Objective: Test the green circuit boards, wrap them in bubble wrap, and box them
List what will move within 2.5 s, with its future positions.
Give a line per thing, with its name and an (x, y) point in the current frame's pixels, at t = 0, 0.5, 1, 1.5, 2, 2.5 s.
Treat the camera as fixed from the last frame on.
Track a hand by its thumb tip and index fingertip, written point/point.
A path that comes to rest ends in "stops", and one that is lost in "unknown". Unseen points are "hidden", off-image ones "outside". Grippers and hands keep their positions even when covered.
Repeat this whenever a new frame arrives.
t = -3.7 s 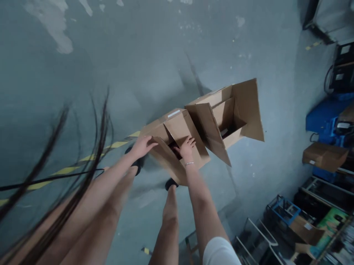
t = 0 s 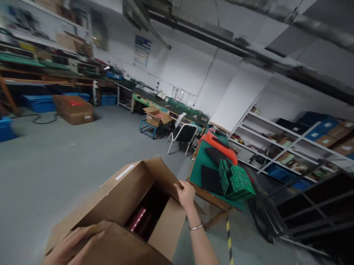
brown cardboard box with white label: (127, 217) (158, 134) (158, 117) (164, 102) (170, 99) (173, 98)
right hand: (175, 183)/(176, 184) (180, 131)/(180, 138) (175, 112)/(175, 116) (176, 104)/(177, 106) (179, 99)/(181, 102) (180, 98)/(181, 100)

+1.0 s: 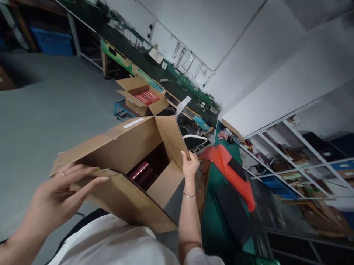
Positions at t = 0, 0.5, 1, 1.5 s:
brown cardboard box with white label: (133, 168) (158, 93) (173, 77) (177, 75)
right hand: (184, 150)/(183, 153) (186, 100)/(186, 104) (191, 83)/(193, 88) (192, 77)/(193, 83)

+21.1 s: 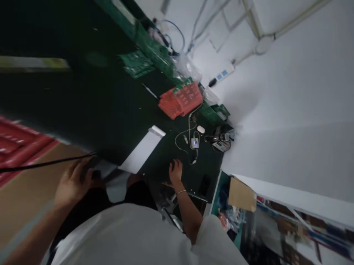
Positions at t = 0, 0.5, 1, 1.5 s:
right hand: (170, 164)/(171, 161) (173, 172)/(176, 164) (178, 173)/(177, 169) (174, 180)/(174, 178)

